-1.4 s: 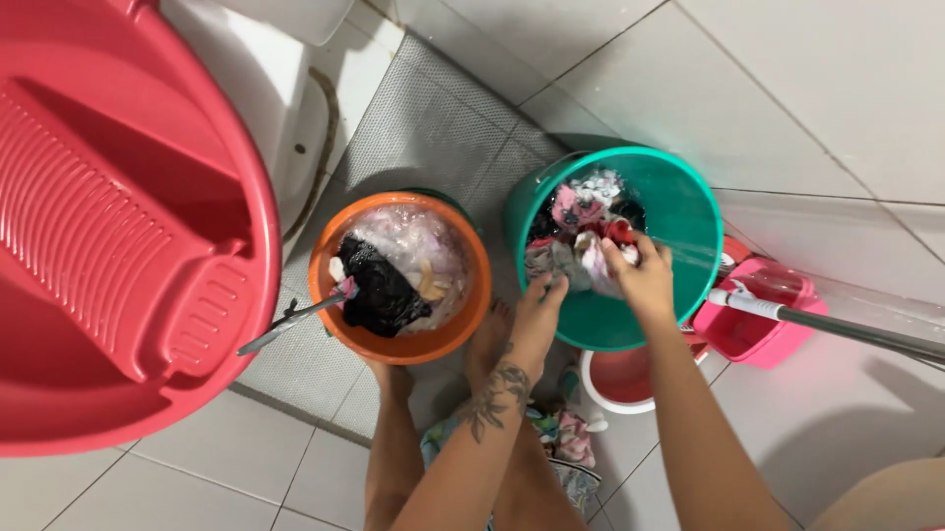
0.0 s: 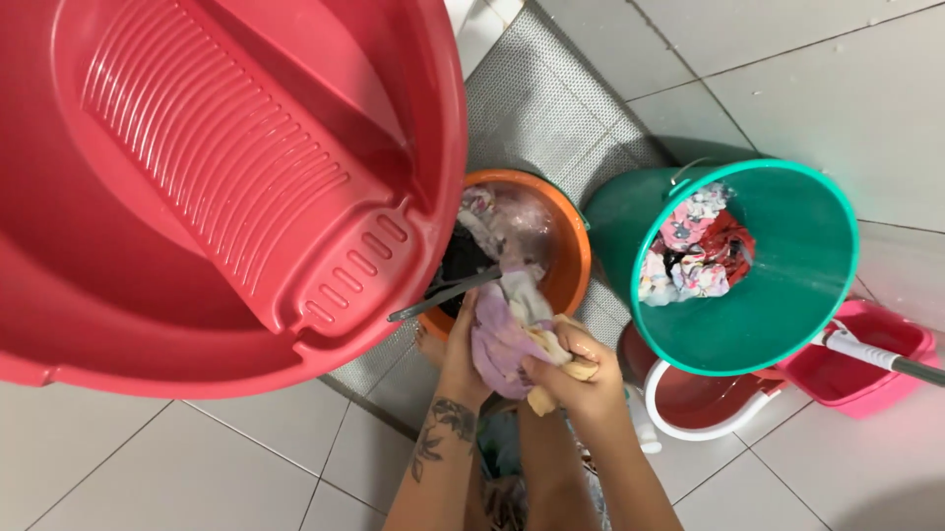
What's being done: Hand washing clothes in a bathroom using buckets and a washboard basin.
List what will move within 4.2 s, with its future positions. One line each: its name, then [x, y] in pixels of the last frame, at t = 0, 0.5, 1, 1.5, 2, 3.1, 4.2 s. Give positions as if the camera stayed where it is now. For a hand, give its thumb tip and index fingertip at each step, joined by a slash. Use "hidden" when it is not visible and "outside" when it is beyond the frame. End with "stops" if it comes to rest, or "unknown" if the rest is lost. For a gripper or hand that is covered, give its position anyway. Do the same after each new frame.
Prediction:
lilac and yellow clothes bundle: [517, 339] [526, 307] [502, 322] [730, 249] [713, 246] stops
black and white clothes bundle: [462, 265] [462, 265] [462, 265] [462, 265] [462, 265] [477, 317] [549, 369]
left hand: [470, 292]/[497, 282] [522, 282]/[520, 268] [486, 283]/[514, 284] [627, 263]/[626, 262] [473, 315]/[480, 308] [433, 292]/[458, 287] [491, 337]/[523, 321]
right hand: [527, 364]/[559, 363] [539, 274]/[542, 277] [504, 316]/[528, 305] [744, 251]/[764, 240] [496, 272]/[506, 258] [471, 372]/[491, 363] [598, 334]/[578, 299]

